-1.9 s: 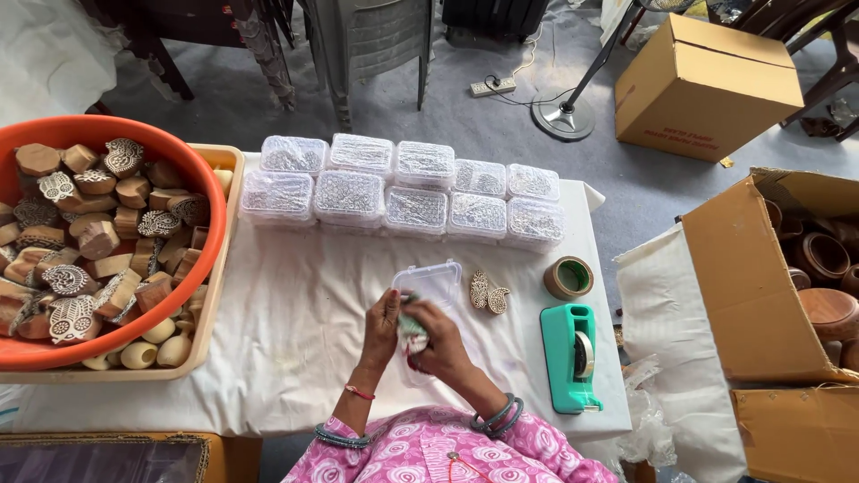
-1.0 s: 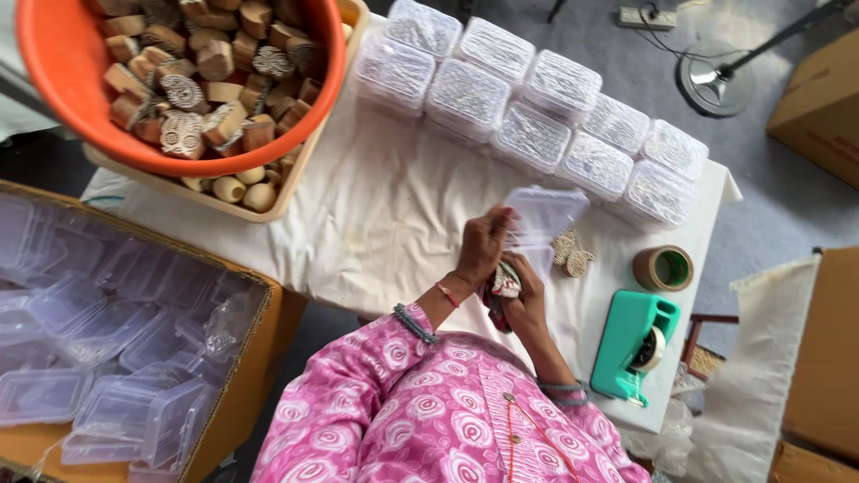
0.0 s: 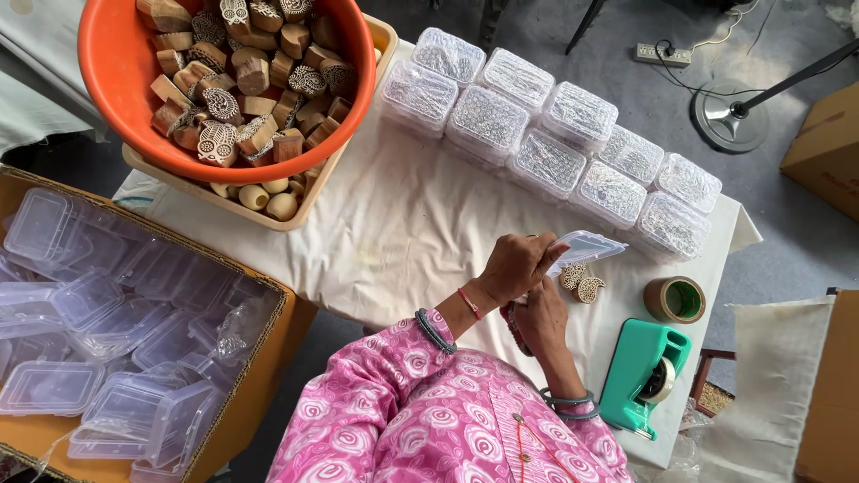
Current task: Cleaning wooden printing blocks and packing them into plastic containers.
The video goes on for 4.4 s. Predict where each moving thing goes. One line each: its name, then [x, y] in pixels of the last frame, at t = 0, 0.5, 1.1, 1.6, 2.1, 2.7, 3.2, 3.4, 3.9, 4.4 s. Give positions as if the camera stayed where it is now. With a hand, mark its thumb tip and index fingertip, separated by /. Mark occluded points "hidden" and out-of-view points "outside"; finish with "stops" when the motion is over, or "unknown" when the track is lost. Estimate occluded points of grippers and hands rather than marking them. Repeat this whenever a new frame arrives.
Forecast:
clear plastic container with hinged lid: [577, 255] [555, 239] [500, 229] [511, 237] [532, 255] [554, 274] [523, 248] [519, 252] [530, 251] [527, 259]
red and green cleaning cloth: [514, 326] [521, 326] [520, 306] [572, 295] [585, 273] [583, 300] [554, 288] [514, 307] [565, 285] [558, 291]
left hand: [567, 249]/[549, 251] [523, 221]/[524, 228] [487, 232]/[486, 243] [490, 240]/[485, 230] [509, 261]/[514, 254] [525, 271]/[533, 264] [507, 264]/[511, 254] [502, 264]/[505, 257] [519, 276]/[524, 263] [513, 274]/[519, 263]
right hand: [517, 298]/[522, 283] [526, 298]/[524, 282] [508, 314]/[525, 290] [600, 309]/[615, 291] [598, 274]/[603, 260] [598, 270]/[591, 261] [566, 293]/[578, 279] [515, 322]/[523, 298] [528, 302]/[552, 273] [532, 303]/[544, 279]

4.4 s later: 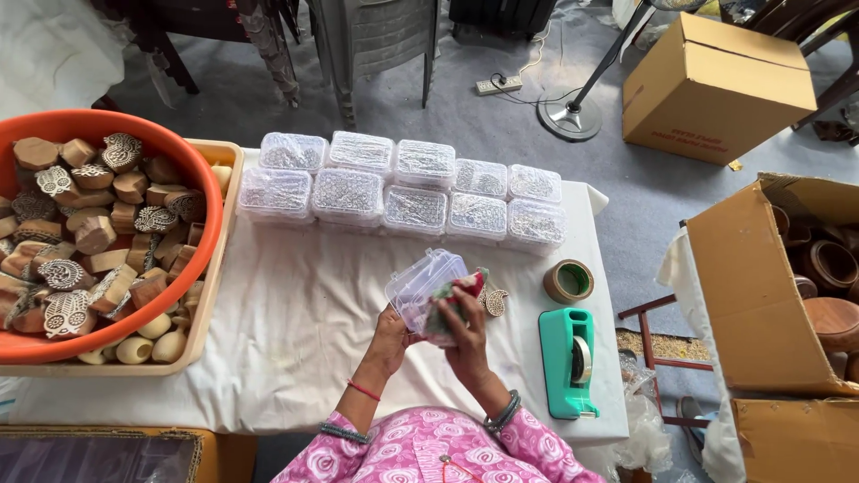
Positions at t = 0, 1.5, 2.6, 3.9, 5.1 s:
clear plastic container with hinged lid: [425, 288] [421, 303] [456, 304] [426, 329] [396, 294]
red and green cleaning cloth: [454, 306] [475, 332] [440, 341] [427, 316] [448, 360]
left hand: [417, 307]/[421, 295] [388, 298]/[397, 298] [420, 305]/[424, 293] [418, 329]/[419, 320] [378, 291]/[384, 287]
right hand: [438, 326]/[435, 300] [479, 332]/[481, 311] [437, 340]/[428, 321] [435, 319]/[441, 295] [463, 351]/[462, 324]

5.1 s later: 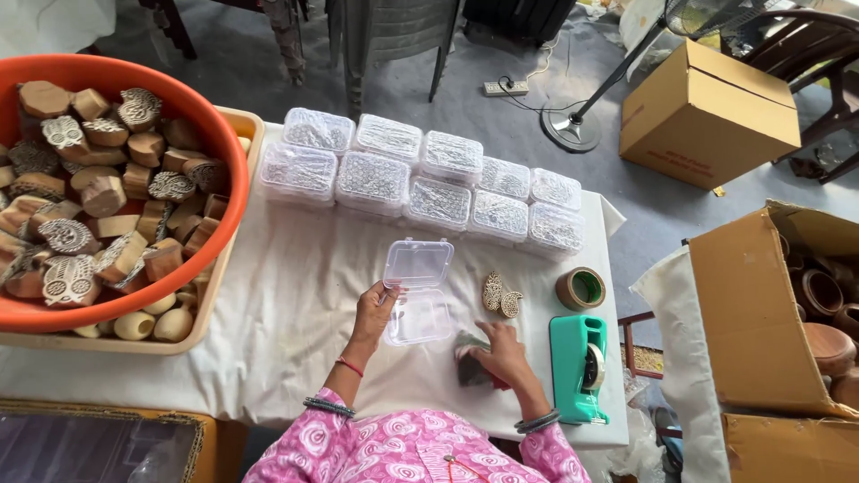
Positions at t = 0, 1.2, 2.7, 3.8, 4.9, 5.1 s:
clear plastic container with hinged lid: [417, 293] [438, 276] stops
oval carved wooden printing block: [493, 291] [495, 292] [420, 296] [419, 294] [447, 296] [448, 301]
left hand: [398, 289]/[402, 285] [412, 321]/[406, 297] [409, 320]/[408, 297] stops
right hand: [478, 354]/[477, 327] [488, 299]/[507, 282] [500, 308]/[522, 294] [426, 302]/[444, 282] [437, 308]/[457, 301] [453, 303]/[470, 296]

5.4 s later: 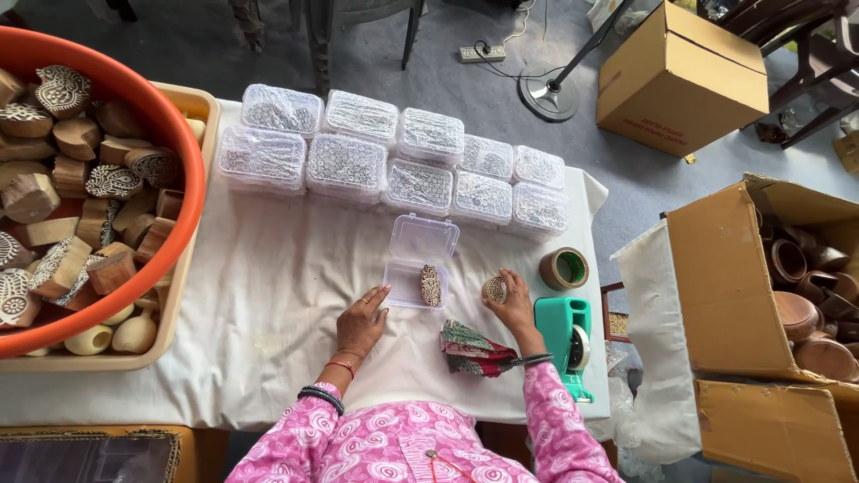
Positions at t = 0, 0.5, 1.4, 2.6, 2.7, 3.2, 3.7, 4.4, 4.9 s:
clear plastic container with hinged lid: [419, 263] [419, 263] [419, 263] [418, 286] [418, 286] [417, 287] [412, 279] [418, 282] [426, 285]
red and green cleaning cloth: [474, 352] [474, 352] [474, 352] [474, 352] [474, 352] [474, 352] [485, 344] [452, 270] [487, 337]
paisley carved wooden printing block: [494, 288] [416, 285] stops
right hand: [484, 301]/[501, 268] [412, 299]/[416, 264] [454, 249]/[471, 228] [443, 304]/[440, 299] [442, 305]/[440, 300] [444, 310]/[440, 304] [457, 360]/[459, 327] [447, 282]/[444, 261] [480, 350]/[488, 330]

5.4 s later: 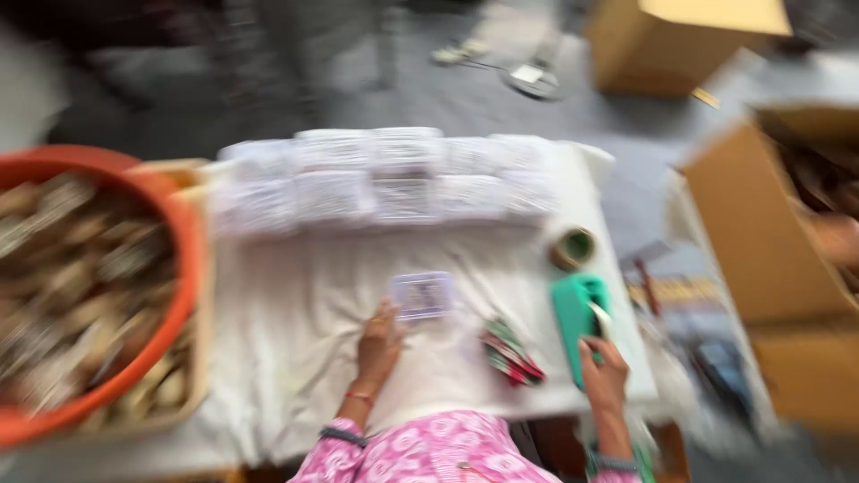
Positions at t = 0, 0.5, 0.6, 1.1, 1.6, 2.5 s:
red and green cleaning cloth: [510, 352] [535, 346] [538, 344] [517, 354] stops
left hand: [403, 329]/[396, 305] [326, 340]/[312, 326] [330, 339]/[316, 325] [424, 341]/[418, 298] [416, 333]/[412, 299] [425, 324]/[410, 291]
right hand: [582, 344]/[584, 339] [542, 343]/[554, 331] [547, 341]/[559, 331] [720, 423]/[732, 426] [621, 452]/[655, 463] [646, 427]/[655, 432]

